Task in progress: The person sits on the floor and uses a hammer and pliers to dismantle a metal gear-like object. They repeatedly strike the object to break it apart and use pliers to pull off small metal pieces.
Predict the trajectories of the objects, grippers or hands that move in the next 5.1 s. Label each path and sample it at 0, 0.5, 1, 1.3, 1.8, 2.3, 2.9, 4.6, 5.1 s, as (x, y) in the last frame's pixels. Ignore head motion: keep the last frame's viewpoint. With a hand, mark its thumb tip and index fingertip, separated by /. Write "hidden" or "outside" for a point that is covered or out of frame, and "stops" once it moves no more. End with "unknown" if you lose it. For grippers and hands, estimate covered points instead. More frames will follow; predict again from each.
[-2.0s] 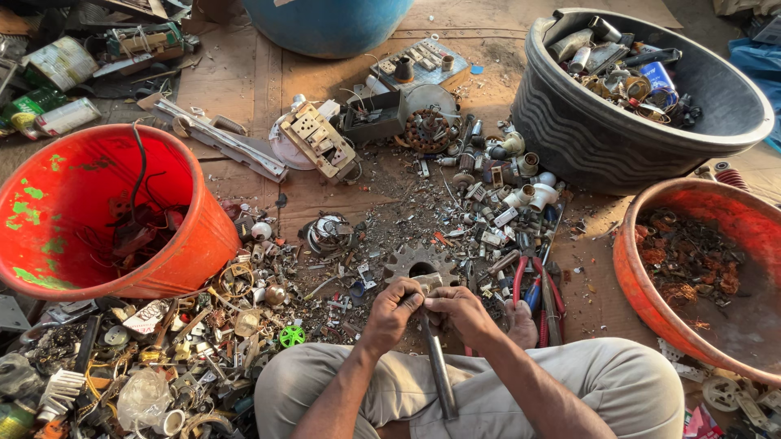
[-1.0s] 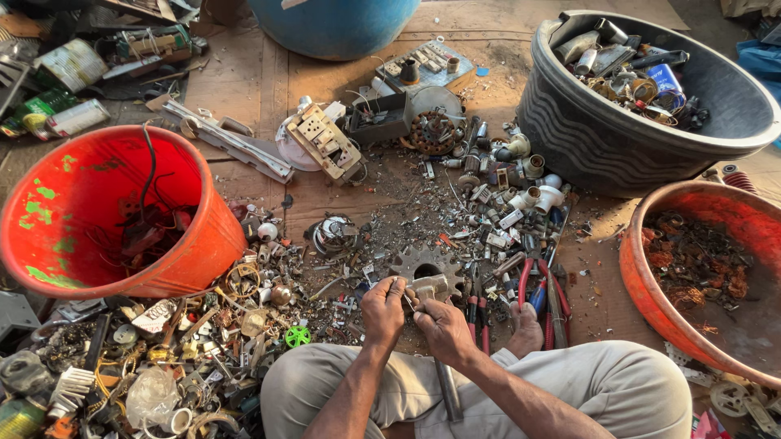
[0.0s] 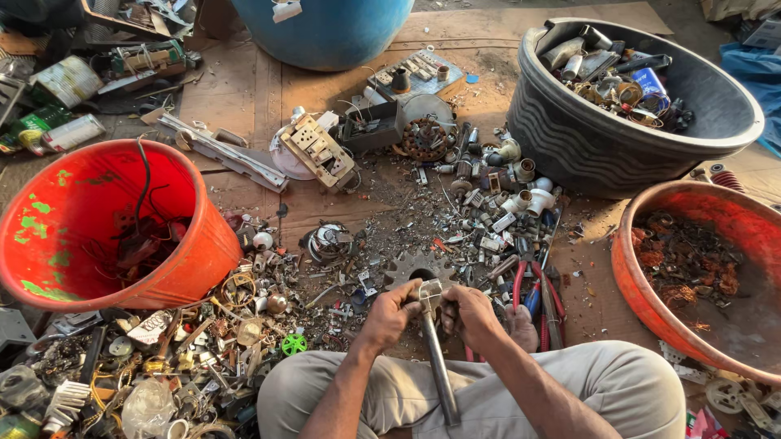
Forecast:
left hand: (419, 304)/(424, 286) (415, 305)/(420, 293) (351, 290)/(344, 277) (416, 302)/(419, 286) (421, 302)/(420, 283) (415, 298)/(422, 293) (408, 292)/(414, 292) (389, 274)/(395, 276) (391, 269)/(389, 266)
right hand: (448, 291)/(447, 301) (442, 299)/(448, 313) (468, 289)/(459, 296) (433, 315)/(433, 322) (430, 315)/(427, 319) (430, 313)/(432, 307) (430, 304)/(425, 295) (614, 236)/(612, 231) (497, 258)/(496, 248)

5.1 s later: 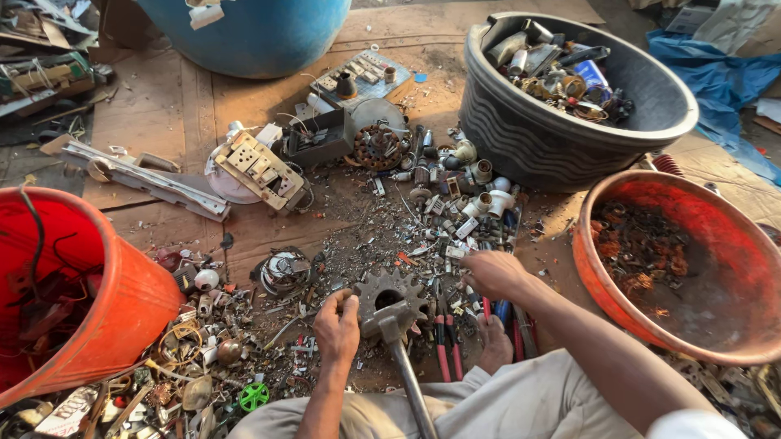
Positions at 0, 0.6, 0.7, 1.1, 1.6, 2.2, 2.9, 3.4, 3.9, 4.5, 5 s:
metal hammer: (405, 370) (405, 370) (405, 370) (405, 370) (408, 365) (405, 330) (410, 326) (399, 335) (401, 332) stops
small dark socket with metal tip: hidden hidden (425, 240) (368, 306) (358, 306) (351, 305) (348, 308) (352, 311) (353, 314) (352, 311) (349, 307)
left hand: (353, 297)/(351, 293) (349, 291)/(347, 286) (354, 292)/(349, 282) (364, 312)/(367, 299) (354, 311)/(356, 295) (361, 312)/(353, 296) (351, 310)/(347, 299) (355, 309)/(354, 314) (353, 314)/(356, 308) (346, 320)/(348, 301) (359, 305)/(342, 303)
right hand: (465, 272)/(462, 261) (425, 240)/(429, 228) (420, 249)/(423, 235) (384, 324)/(384, 293) (391, 354)/(393, 361) (388, 341)/(400, 324) (391, 333)/(402, 320) (383, 341)/(393, 320) (385, 340)/(393, 319) (391, 336)/(401, 319) (389, 334)/(402, 320)

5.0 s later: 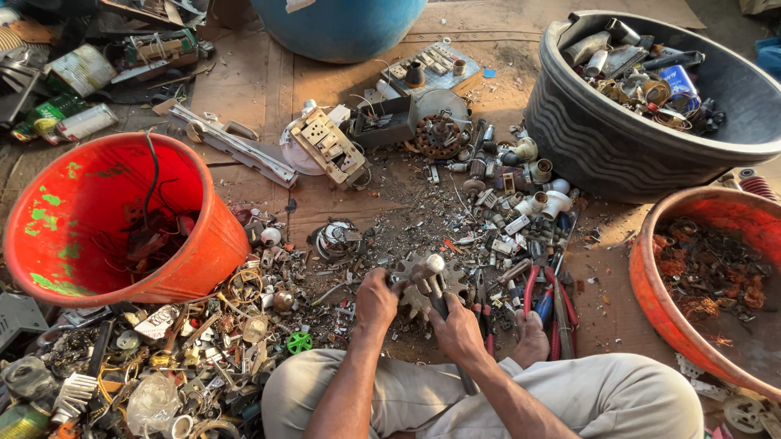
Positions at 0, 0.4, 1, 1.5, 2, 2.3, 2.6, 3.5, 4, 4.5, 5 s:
left hand: (403, 280)/(387, 276) (387, 290)/(386, 279) (388, 288)/(385, 276) (388, 280)/(389, 275) (387, 279)/(393, 276) (388, 282)/(394, 276) (389, 281)/(393, 275) (390, 292)/(393, 272) stops

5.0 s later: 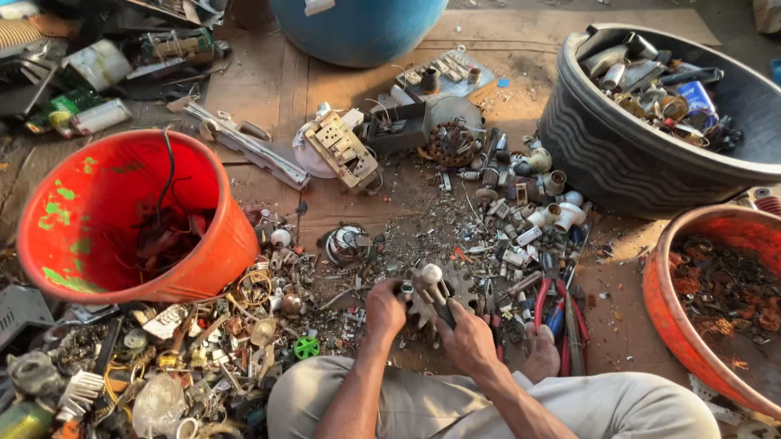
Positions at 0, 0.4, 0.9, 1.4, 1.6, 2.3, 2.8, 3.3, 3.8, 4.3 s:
metal hammer: (448, 318) (444, 320) (446, 318) (445, 351) (442, 376) stops
red and black handled pliers: (493, 324) (493, 324) (493, 324) (493, 324) (493, 324) (493, 324) (493, 324) (493, 324) (489, 324) (482, 340)
small dark socket with metal tip: (405, 289) (401, 289) (401, 288) (401, 284) (418, 304) (424, 334) (427, 335) (398, 308) (392, 303) (391, 292)
left hand: (403, 292)/(403, 283) (403, 293)/(403, 283) (401, 295)/(402, 284) (392, 279)/(403, 282) (406, 297)/(415, 297) (419, 325)/(425, 320) (422, 327)/(425, 326) (396, 305)/(402, 302) (386, 295)/(386, 297) (379, 289)/(386, 283)
right hand: (435, 317)/(446, 303) (437, 320)/(446, 302) (435, 319)/(445, 309) (436, 334)/(453, 324) (427, 324)/(436, 301) (432, 339)/(432, 335) (433, 342)/(433, 338) (501, 292)/(500, 285) (483, 322)/(494, 333) (503, 369)/(474, 323)

